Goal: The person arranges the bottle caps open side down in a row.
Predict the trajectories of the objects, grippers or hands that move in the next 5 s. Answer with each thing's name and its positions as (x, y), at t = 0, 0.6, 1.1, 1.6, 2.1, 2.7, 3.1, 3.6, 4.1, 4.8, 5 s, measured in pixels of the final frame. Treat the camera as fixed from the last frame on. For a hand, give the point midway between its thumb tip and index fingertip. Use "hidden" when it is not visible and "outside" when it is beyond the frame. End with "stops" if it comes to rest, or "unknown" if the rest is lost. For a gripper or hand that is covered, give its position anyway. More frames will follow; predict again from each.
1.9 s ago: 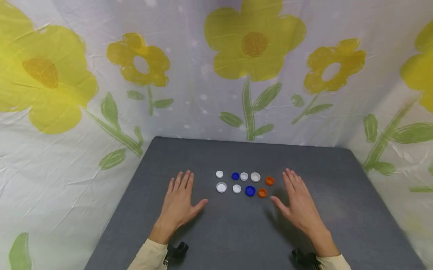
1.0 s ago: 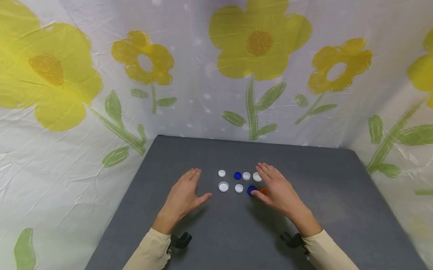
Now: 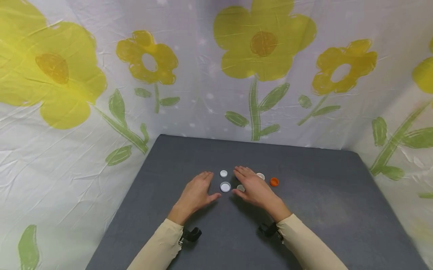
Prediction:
large white bottle cap: (225, 187) (225, 187) (225, 187) (226, 187) (227, 189) (228, 193) (228, 198) stops
left hand: (213, 184) (217, 185) (218, 188) (219, 187) (220, 188) (221, 194) (221, 199) stops
right hand: (230, 181) (226, 184) (225, 187) (225, 187) (226, 188) (226, 194) (226, 198) stops

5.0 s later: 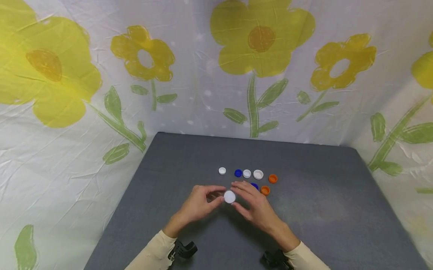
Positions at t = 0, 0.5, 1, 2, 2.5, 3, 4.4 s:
large white bottle cap: (229, 197) (228, 201) (218, 215) (212, 230) stops
left hand: (222, 195) (221, 200) (211, 216) (204, 230) (202, 229) (207, 211) (227, 187)
right hand: (227, 197) (225, 200) (214, 215) (210, 229) (211, 227) (222, 206) (239, 184)

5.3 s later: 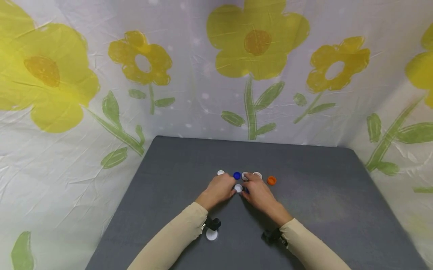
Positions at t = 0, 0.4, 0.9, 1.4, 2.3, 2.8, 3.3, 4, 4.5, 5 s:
white cap with green logo: (238, 188) (238, 188) (239, 187) (237, 189) (237, 198) (236, 198) (233, 196) (234, 198) (235, 209) (232, 223)
left hand: (230, 189) (230, 189) (231, 189) (231, 190) (229, 197) (230, 197) (227, 196) (228, 199) (228, 210) (225, 223)
right hand: (238, 189) (238, 189) (237, 187) (236, 190) (234, 199) (233, 198) (234, 195) (232, 199) (232, 210) (229, 223)

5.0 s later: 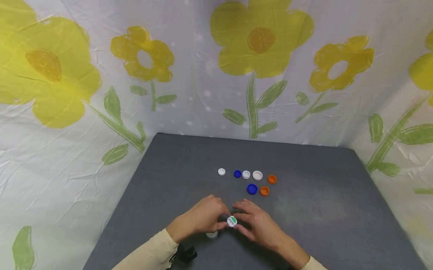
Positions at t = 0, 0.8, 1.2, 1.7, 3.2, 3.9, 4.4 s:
white cap with green logo: (232, 221) (229, 231) stops
left hand: (225, 221) (220, 232) (221, 231) (219, 226) (238, 191) (243, 189) (243, 189)
right hand: (230, 222) (226, 230) (226, 233) (233, 225) (253, 188) stops

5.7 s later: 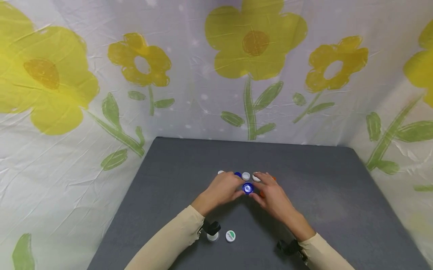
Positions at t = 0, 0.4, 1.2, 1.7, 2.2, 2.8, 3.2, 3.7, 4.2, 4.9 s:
large blue bottle cap: (248, 188) (244, 193) (242, 200) (242, 200) (239, 196) (240, 198) (242, 198) (249, 216) (249, 232) (248, 240)
left hand: (239, 189) (236, 194) (234, 200) (235, 200) (232, 197) (233, 201) (235, 198) (242, 216) (241, 233) (239, 238)
right hand: (246, 189) (242, 193) (240, 200) (239, 201) (242, 196) (238, 198) (240, 199) (247, 215) (248, 232) (245, 239)

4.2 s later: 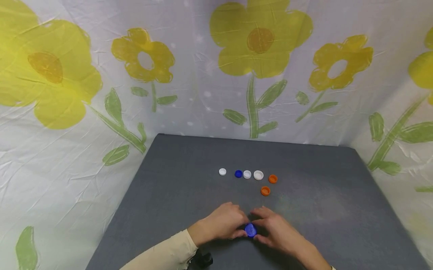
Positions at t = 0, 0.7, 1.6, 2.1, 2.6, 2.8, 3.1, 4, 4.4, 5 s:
left hand: (242, 231) (240, 236) (240, 207) (245, 195) (249, 191) (250, 190) (253, 192) (258, 190) (257, 190) (253, 192)
right hand: (249, 230) (246, 237) (258, 209) (263, 197) (265, 191) (265, 189) (266, 188) (265, 191) (264, 190) (261, 192)

